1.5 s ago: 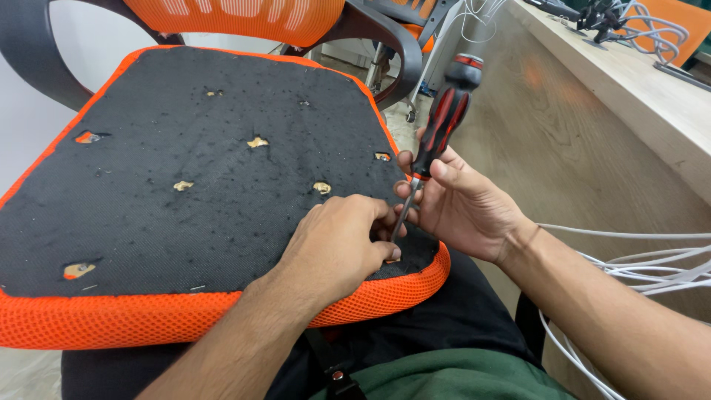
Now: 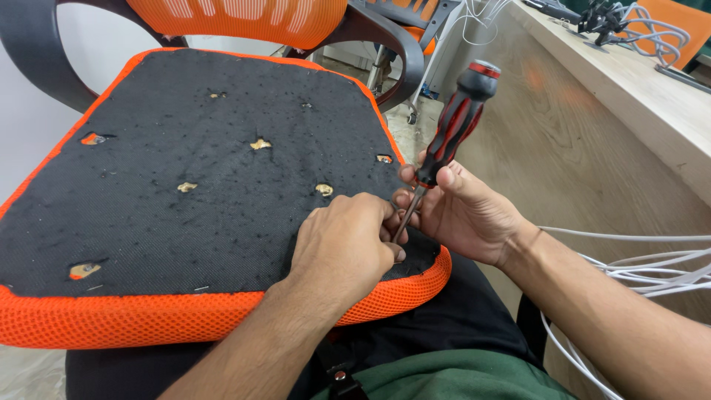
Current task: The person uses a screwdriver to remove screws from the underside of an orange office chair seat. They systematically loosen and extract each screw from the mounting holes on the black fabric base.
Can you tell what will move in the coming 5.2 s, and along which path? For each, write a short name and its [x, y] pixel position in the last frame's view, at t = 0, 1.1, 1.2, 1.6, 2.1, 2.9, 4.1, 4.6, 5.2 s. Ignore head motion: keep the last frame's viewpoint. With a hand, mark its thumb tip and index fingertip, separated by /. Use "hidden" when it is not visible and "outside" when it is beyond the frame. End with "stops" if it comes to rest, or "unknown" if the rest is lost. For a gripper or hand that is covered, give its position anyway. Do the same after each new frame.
left hand: [401, 254]/[394, 249] [399, 253]/[395, 244] [400, 254]/[394, 245] [404, 254]/[389, 247] [391, 251]/[395, 240] [337, 321]/[373, 224] [399, 230]/[401, 228] [400, 233]/[388, 232] [402, 230]/[397, 216]

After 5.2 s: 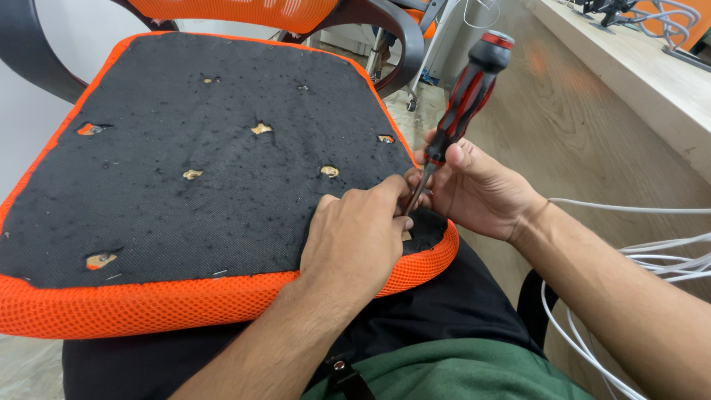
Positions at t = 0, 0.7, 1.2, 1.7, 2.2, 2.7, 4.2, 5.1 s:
red and black screwdriver: [449, 129] [442, 128] [441, 127] [442, 130] [435, 126] [417, 127] [419, 129] [404, 125]
left hand: [410, 218]/[403, 204] [412, 219]/[401, 211] [413, 216]/[404, 217] [414, 208]/[411, 210] [413, 206]/[414, 207] [416, 208]/[405, 209] [418, 191]/[410, 191] [412, 197]/[411, 188]
right hand: [456, 147]/[430, 141] [453, 150]/[426, 145] [463, 145]/[433, 142] [466, 145]/[433, 120] [443, 158]/[428, 104] [440, 158]/[442, 116] [442, 153]/[447, 119] [440, 155]/[441, 127]

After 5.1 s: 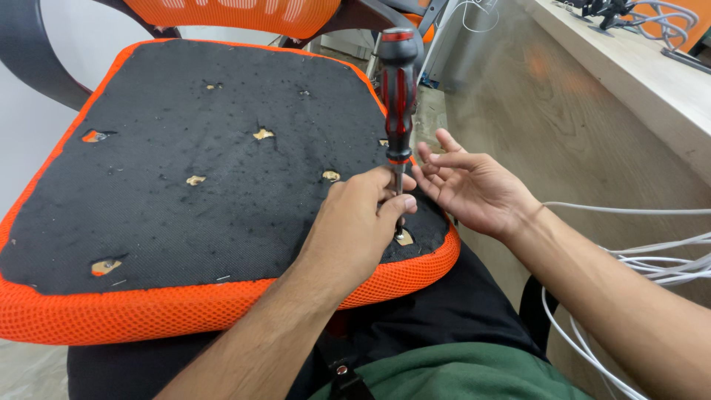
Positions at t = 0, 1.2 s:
red and black screwdriver: [399, 129] [435, 125]
left hand: [408, 200]/[407, 191] [410, 224]/[405, 214]
right hand: [436, 158]/[437, 130] [444, 149]/[425, 140]

